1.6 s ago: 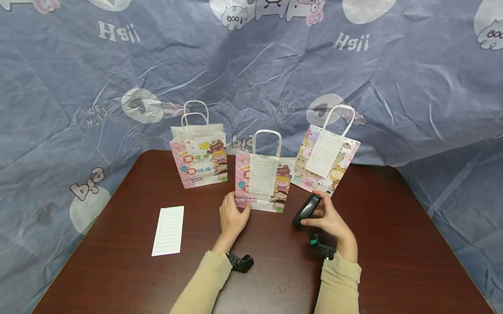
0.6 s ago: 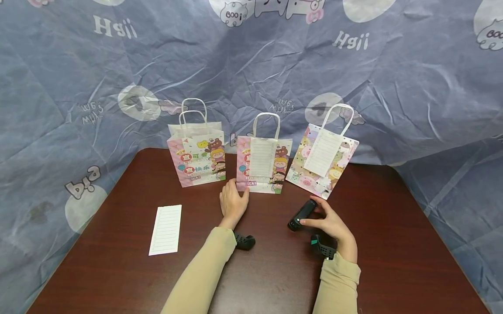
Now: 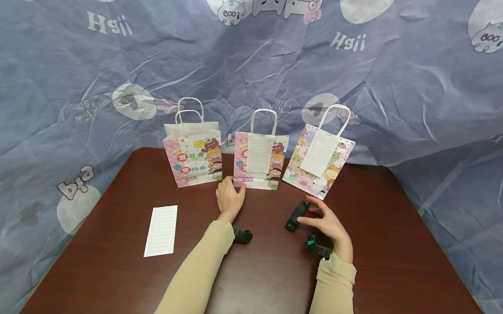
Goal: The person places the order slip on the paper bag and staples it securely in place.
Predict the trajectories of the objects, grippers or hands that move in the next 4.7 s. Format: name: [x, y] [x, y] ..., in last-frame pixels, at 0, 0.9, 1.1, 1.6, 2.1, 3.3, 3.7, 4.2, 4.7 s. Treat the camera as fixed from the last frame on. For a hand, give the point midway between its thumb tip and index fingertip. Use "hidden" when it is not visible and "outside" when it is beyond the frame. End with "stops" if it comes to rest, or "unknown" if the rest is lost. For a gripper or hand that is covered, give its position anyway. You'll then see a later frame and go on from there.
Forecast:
left hand: [246, 182] [241, 185] [240, 186] [238, 188] [236, 194] [219, 214] [208, 220] [181, 220] [165, 224]
right hand: [310, 207] [308, 196] [306, 194] [295, 191] [281, 191] [259, 194] [253, 197] [247, 199] [240, 196]

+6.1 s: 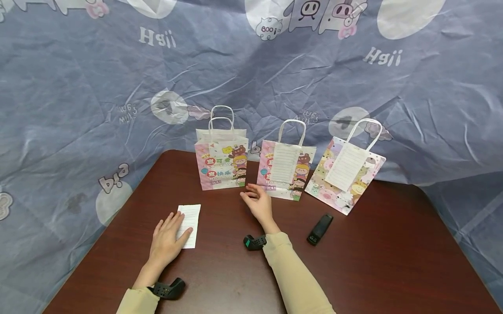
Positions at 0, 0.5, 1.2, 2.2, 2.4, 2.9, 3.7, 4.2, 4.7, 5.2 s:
white order slip: [186, 226] [187, 227] [188, 224] [189, 222] [189, 222] [188, 223] [185, 225] [191, 223] [205, 220] [220, 215]
pink cartoon paper bag: [222, 160] [222, 160] [222, 160] [221, 161] [219, 161] [217, 162] [220, 167] [223, 172] [226, 176] [232, 180]
left hand: [193, 222] [192, 222] [189, 219] [189, 220] [190, 221] [190, 220] [183, 216] [190, 216] [205, 212] [220, 207]
right hand: [250, 189] [249, 188] [248, 184] [248, 180] [248, 180] [246, 182] [249, 188] [252, 193] [256, 197] [260, 202]

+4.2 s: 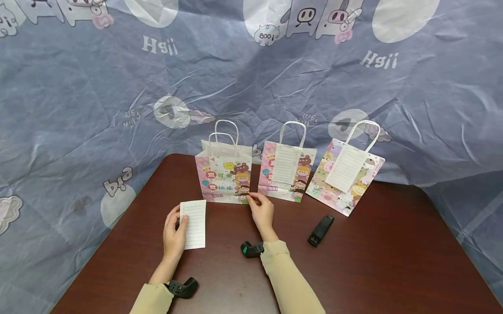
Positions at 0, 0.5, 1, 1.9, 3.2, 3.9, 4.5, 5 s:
white order slip: [193, 224] [207, 221] [221, 216] [235, 217] [269, 211] [277, 211] [284, 211] [283, 212]
pink cartoon paper bag: [224, 174] [227, 178] [233, 182] [244, 190] [272, 204] [281, 209] [286, 211] [286, 212]
left hand: [192, 217] [206, 213] [221, 208] [235, 210] [266, 207] [275, 207] [281, 208] [276, 207]
right hand: [253, 195] [257, 199] [261, 203] [269, 204] [298, 198] [307, 199] [310, 200] [310, 202]

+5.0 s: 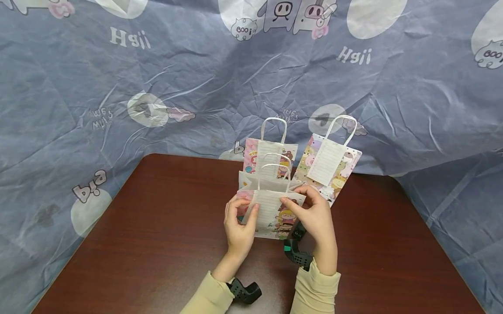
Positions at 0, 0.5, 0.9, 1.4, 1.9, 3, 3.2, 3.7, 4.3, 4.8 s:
left hand: [259, 205] [247, 195] [250, 195] [253, 200] stops
right hand: [293, 197] [296, 192] [294, 190] [293, 195] [291, 196] [311, 192] [312, 194] [311, 200] [308, 207] [309, 208]

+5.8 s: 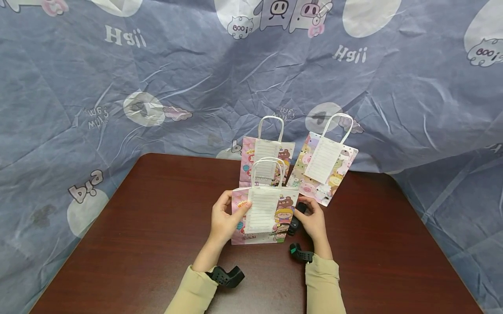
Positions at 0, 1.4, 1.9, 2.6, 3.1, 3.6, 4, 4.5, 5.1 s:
black stapler: [297, 219] [311, 204] [322, 198] [328, 203] [320, 205] [312, 206] [311, 209] [313, 208] [316, 210]
white order slip: [262, 210] [261, 211] [263, 211] [268, 215] [274, 220] [278, 225] [279, 227] [283, 231] [285, 235]
pink cartoon paper bag: [263, 215] [263, 215] [265, 216] [268, 220] [274, 224] [277, 229] [278, 231] [280, 236] [282, 239]
left hand: [253, 200] [254, 200] [256, 201] [262, 203] [269, 210] [274, 214] [276, 216] [280, 221] [284, 224]
right hand: [303, 204] [316, 188] [325, 180] [323, 185] [311, 186] [307, 187] [309, 192] [304, 191] [315, 198]

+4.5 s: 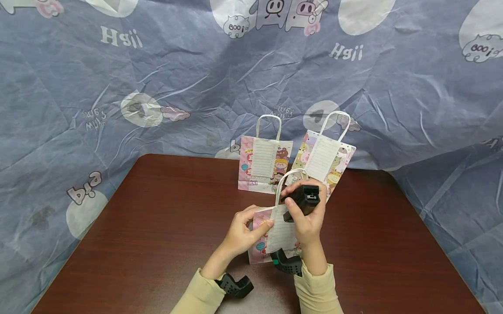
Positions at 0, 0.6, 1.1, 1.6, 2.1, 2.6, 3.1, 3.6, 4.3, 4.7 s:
black stapler: [302, 202] [303, 204] [302, 208] [291, 209] [279, 204] [270, 200] [265, 196] [259, 188] [258, 189] [259, 193]
white order slip: [281, 229] [284, 233] [284, 238] [275, 240] [268, 235] [262, 230] [260, 230] [255, 227] stops
pink cartoon paper bag: [279, 234] [281, 237] [280, 242] [273, 244] [269, 238] [263, 233] [261, 234] [257, 230] stops
left hand: [278, 219] [282, 222] [287, 224] [281, 222] [273, 217] [265, 213] [263, 210] [261, 206] [257, 206] [257, 209]
right hand: [301, 189] [312, 196] [311, 200] [298, 201] [292, 191] [291, 198] [272, 211] [267, 205] stops

